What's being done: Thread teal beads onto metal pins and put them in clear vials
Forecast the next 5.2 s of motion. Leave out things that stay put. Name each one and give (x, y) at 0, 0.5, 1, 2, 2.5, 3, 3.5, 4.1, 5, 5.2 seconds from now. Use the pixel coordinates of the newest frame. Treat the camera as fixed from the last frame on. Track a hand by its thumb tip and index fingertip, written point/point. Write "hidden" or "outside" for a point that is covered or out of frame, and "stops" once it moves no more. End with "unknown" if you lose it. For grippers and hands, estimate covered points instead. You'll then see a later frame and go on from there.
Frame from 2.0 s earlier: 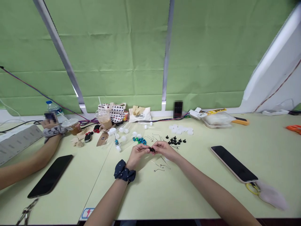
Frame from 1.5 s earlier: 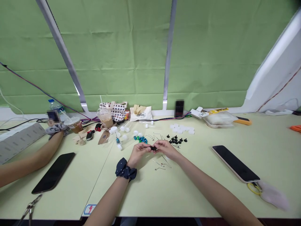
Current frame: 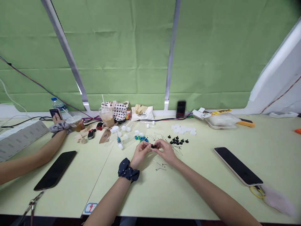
black bead on a metal pin: (154, 146) (154, 146) (159, 148) hidden hidden hidden hidden hidden hidden (146, 148)
left hand: (150, 145)/(150, 146) (152, 146)/(151, 147) (158, 145)/(157, 143) (160, 137)/(161, 130) (150, 147)/(147, 135) (148, 146)/(145, 139) (145, 143)/(145, 137) (145, 143)/(144, 139) (152, 147)/(150, 143) (152, 147)/(150, 147)
right hand: (153, 149)/(155, 146) (153, 148)/(154, 140) (162, 141)/(160, 141) (188, 126)/(182, 125) (150, 140)/(147, 141) (150, 137)/(145, 140) (150, 148)/(150, 148) (149, 149)/(149, 149) (146, 139)/(145, 142) (154, 128)/(152, 129)

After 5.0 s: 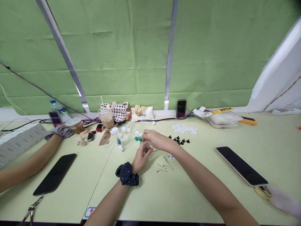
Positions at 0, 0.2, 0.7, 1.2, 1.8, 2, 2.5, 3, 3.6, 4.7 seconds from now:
black bead on a metal pin: hidden (147, 149) (145, 149) (146, 149) (146, 149) (146, 149) (147, 152) stops
clear vial: hidden (147, 147) (146, 145) (146, 146) (147, 145) (147, 147) (149, 150) (151, 150) (152, 151) (149, 151)
white vial cap: hidden hidden hidden hidden hidden (164, 133) (158, 136) (159, 142) (159, 143) hidden
left hand: (153, 148)/(151, 144) (152, 148)/(151, 148) (152, 149)/(151, 148) (153, 150)/(151, 150) (153, 151)/(149, 149) (152, 149)/(151, 147) (153, 150)/(152, 150) (155, 153)/(153, 154) (154, 153)/(153, 154) (152, 153)/(151, 152)
right hand: (146, 140)/(145, 143) (155, 128)/(152, 130) (184, 130)/(184, 129) (177, 132)/(177, 132) (174, 129)/(174, 129) (164, 138)/(162, 131) (158, 142)/(153, 136) (156, 146)/(153, 143) (157, 145)/(154, 145) (150, 148)/(146, 146)

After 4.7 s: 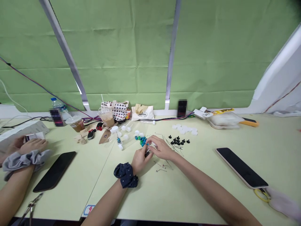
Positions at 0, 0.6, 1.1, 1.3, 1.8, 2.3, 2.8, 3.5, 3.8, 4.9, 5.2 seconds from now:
clear vial: (149, 150) (108, 142) (110, 141) (112, 140) (114, 142) stops
black bead: hidden hidden hidden hidden hidden (145, 146) (145, 144) (146, 139) (145, 140) (150, 144) (152, 145)
left hand: (151, 152)/(150, 151) (114, 137)/(112, 137) (116, 139)/(113, 137) (115, 139)/(107, 136) (148, 150)/(149, 145) (146, 148)/(148, 146) (147, 145)/(148, 142) (149, 140)/(148, 138) (148, 140)/(147, 138) (154, 145)/(153, 142) (155, 146)/(156, 142)
right hand: (149, 148)/(146, 145) (139, 139)/(136, 132) (135, 141)/(133, 136) (139, 139)/(140, 134) (162, 134)/(164, 131) (163, 135)/(160, 133) (168, 140)/(166, 141) (165, 144)/(164, 144) (159, 149)/(160, 148) (163, 140)/(164, 141) (165, 139)/(164, 142)

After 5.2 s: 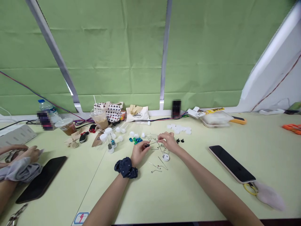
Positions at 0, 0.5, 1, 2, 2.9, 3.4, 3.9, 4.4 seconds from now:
thin metal pin: (153, 143) (153, 144) (144, 136) stops
left hand: (150, 146)/(150, 143) (154, 151)/(154, 147) (144, 141)/(147, 140) stops
right hand: (159, 139)/(159, 142) (154, 140)/(154, 142) (161, 148)/(162, 148) (160, 144)/(160, 146) (162, 166)/(159, 171) stops

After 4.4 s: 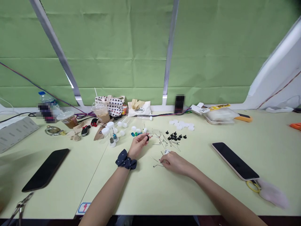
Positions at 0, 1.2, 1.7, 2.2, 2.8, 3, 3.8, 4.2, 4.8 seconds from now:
black bead: (147, 138) (148, 138) (148, 138) (148, 139) (150, 142) (150, 141) (151, 142) stops
thin metal pin: (145, 130) (145, 130) (146, 130) (147, 132) hidden hidden (152, 135) stops
thin metal pin: (157, 161) (157, 161) (156, 161) (156, 160) (154, 143) (154, 142) (155, 142) stops
left hand: (148, 138)/(149, 134) (148, 138)/(150, 134) (149, 139)/(150, 134) (151, 143)/(150, 137) (155, 145)/(155, 140) (154, 144)/(156, 140) (155, 146)/(155, 141) (156, 146)/(155, 141) (158, 147)/(155, 144)

